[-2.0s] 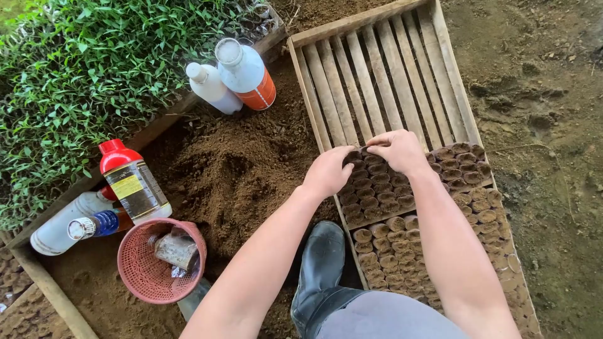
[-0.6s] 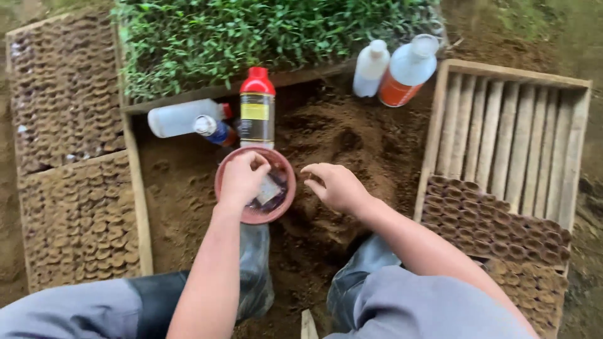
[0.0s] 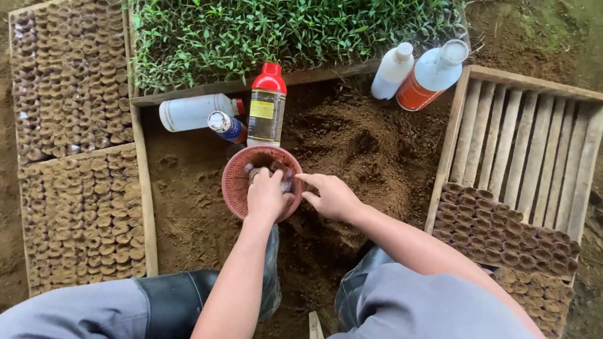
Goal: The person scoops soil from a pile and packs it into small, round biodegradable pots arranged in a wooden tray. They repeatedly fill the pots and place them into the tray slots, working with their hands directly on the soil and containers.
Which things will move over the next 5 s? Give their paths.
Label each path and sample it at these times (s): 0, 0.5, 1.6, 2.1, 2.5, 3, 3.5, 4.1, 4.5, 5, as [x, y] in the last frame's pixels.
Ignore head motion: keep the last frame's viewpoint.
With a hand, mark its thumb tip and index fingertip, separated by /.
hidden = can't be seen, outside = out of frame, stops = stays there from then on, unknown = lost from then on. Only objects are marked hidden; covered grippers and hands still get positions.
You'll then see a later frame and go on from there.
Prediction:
small purple plastic seedling pot: hidden [282, 188] [372, 182] [373, 184] [372, 178] [374, 179] [378, 176] [380, 177] [380, 173] [382, 172]
left hand: [291, 197]/[279, 180] [285, 188]/[281, 186] [369, 180]/[371, 187] [372, 179]/[372, 184] [372, 181]/[364, 175] [373, 180]/[369, 175] [378, 179]/[374, 177] [381, 174]/[378, 178] [384, 176]/[376, 171] [378, 175]/[374, 172]
right hand: [303, 194]/[298, 176] [304, 195]/[298, 176] [370, 183]/[369, 182] [376, 184]/[372, 179] [379, 183]/[378, 180] [378, 184]/[376, 180] [382, 183]/[381, 178] stops

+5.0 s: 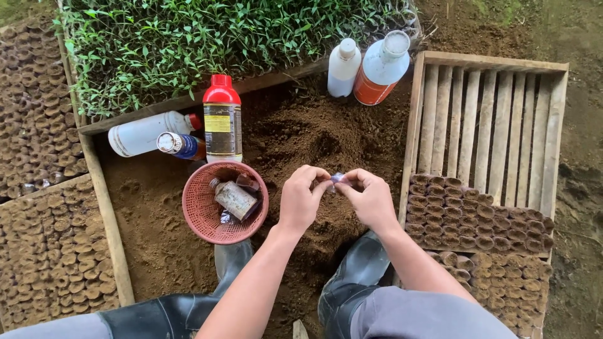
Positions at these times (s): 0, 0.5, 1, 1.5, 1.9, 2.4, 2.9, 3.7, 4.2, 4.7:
small purple plastic seedling pot: [336, 179] [338, 179] [328, 180] [312, 184] [296, 179] [303, 174] [306, 177] [309, 176] [299, 168] [306, 174]
left hand: [332, 182]/[328, 180] [338, 184]/[333, 180] [324, 178]/[325, 178] [309, 192]/[311, 186] [291, 189]/[295, 181] [294, 184]/[302, 177] [298, 187]/[307, 181] [295, 184]/[306, 177] [287, 184]/[299, 169] [292, 188]/[305, 177]
right hand: [337, 186]/[337, 180] [339, 187]/[335, 176] [346, 189]/[343, 174] [345, 206]/[331, 193] [331, 232]/[333, 192] [321, 216]/[316, 201] [309, 203]/[301, 197] [329, 192]/[323, 185] [300, 239]/[294, 235] [329, 188]/[324, 186]

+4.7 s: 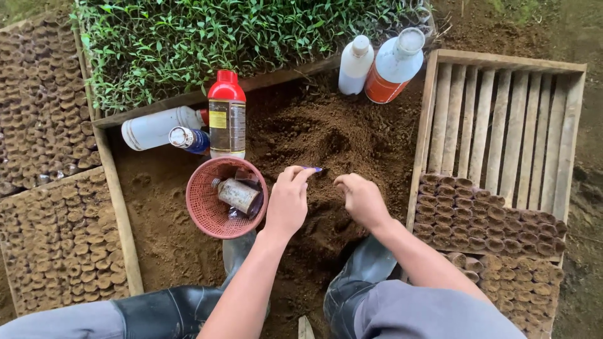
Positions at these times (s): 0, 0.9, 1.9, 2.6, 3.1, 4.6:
small purple plastic seedling pot: [317, 169] [312, 173] [304, 167] [286, 170] [297, 174] [308, 175]
left hand: [303, 183]/[315, 172] [311, 180]/[314, 179] [295, 177]/[303, 172] [286, 177]/[288, 177] [297, 180]/[294, 182] [306, 194]/[308, 174]
right hand: [339, 185]/[334, 183] [345, 173]/[345, 179] [330, 179]/[335, 183] [309, 206]/[306, 195] [344, 182]/[329, 175] [324, 214]/[328, 184]

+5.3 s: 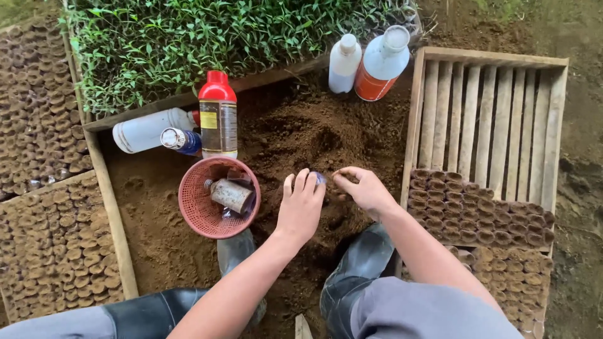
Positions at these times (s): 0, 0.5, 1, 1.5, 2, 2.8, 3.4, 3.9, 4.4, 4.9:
small purple plastic seedling pot: [318, 179] [310, 177] [302, 173] [314, 182] [318, 181] [320, 181] [321, 182] [326, 184] [331, 185] [316, 180]
left hand: [314, 197]/[322, 185] [306, 190]/[313, 182] [303, 179]/[302, 178] [313, 195]/[315, 189] [311, 201]/[320, 192] [310, 207]/[326, 188] [313, 206]/[324, 194] [316, 212]/[332, 197] [324, 218]/[336, 201] [307, 204]/[318, 188]
right hand: [336, 178]/[337, 173] [338, 182]/[334, 176] [333, 190]/[326, 185] [331, 181]/[319, 173] [330, 180]/[319, 170] [339, 174]/[335, 169] [339, 188]/[326, 181] [337, 187]/[330, 171] [335, 188]/[326, 181] [333, 215]/[330, 200]

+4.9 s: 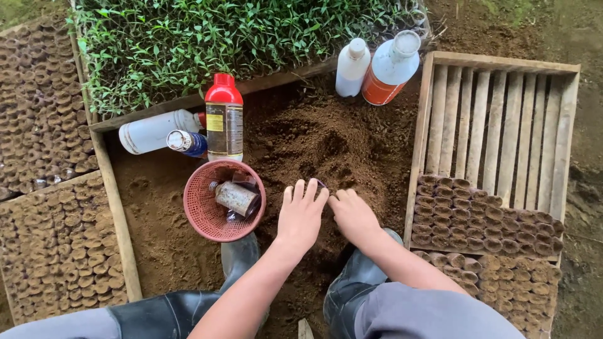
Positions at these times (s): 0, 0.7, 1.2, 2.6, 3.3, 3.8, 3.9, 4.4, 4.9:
small purple plastic seedling pot: [321, 185] [333, 188] [345, 189] [334, 199] [319, 191] [313, 187] [313, 185] [326, 193] [327, 197]
left hand: [312, 209]/[323, 193] [331, 220]/[342, 203] [331, 197]/[337, 188] [348, 216]/[350, 184] [335, 195]/[336, 179] [330, 190]/[326, 173] [329, 193]/[325, 170] [334, 203]/[334, 169] [338, 201]/[339, 178]
right hand: [338, 219]/[335, 204] [341, 193]/[336, 181] [351, 188]/[343, 178] [335, 201]/[339, 192] [345, 179]/[331, 178] [333, 214]/[331, 214] [335, 203]/[334, 203] [338, 193]/[328, 190] [340, 192]/[328, 188]

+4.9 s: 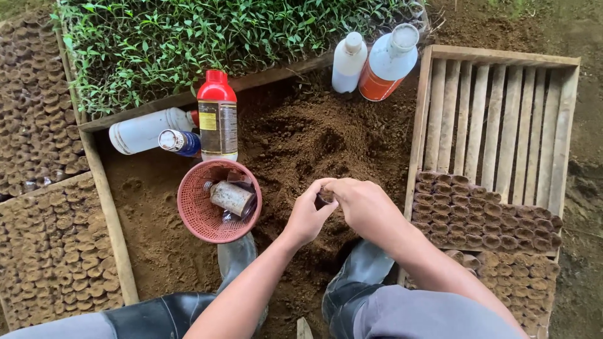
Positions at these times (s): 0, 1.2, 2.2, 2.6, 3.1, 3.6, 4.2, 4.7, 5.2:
small purple plastic seedling pot: [324, 198] [313, 190] [322, 198] [330, 197] [326, 193] [326, 193] [318, 186] [319, 186] [323, 190]
left hand: [336, 202]/[337, 178] [323, 194]/[325, 179] [335, 214]/[339, 181] [337, 210]/[340, 188] [339, 203]/[338, 187] [340, 205]/[342, 188] [328, 195]/[326, 178] [332, 191]/[331, 173] [331, 200]/[332, 178]
right hand: [338, 193]/[326, 189] [352, 210]/[335, 191] [336, 196]/[333, 182] [330, 201]/[332, 174] [332, 195]/[332, 172] [330, 198]/[331, 169] [345, 202]/[332, 193] [350, 208]/[341, 206] [342, 185]/[336, 177]

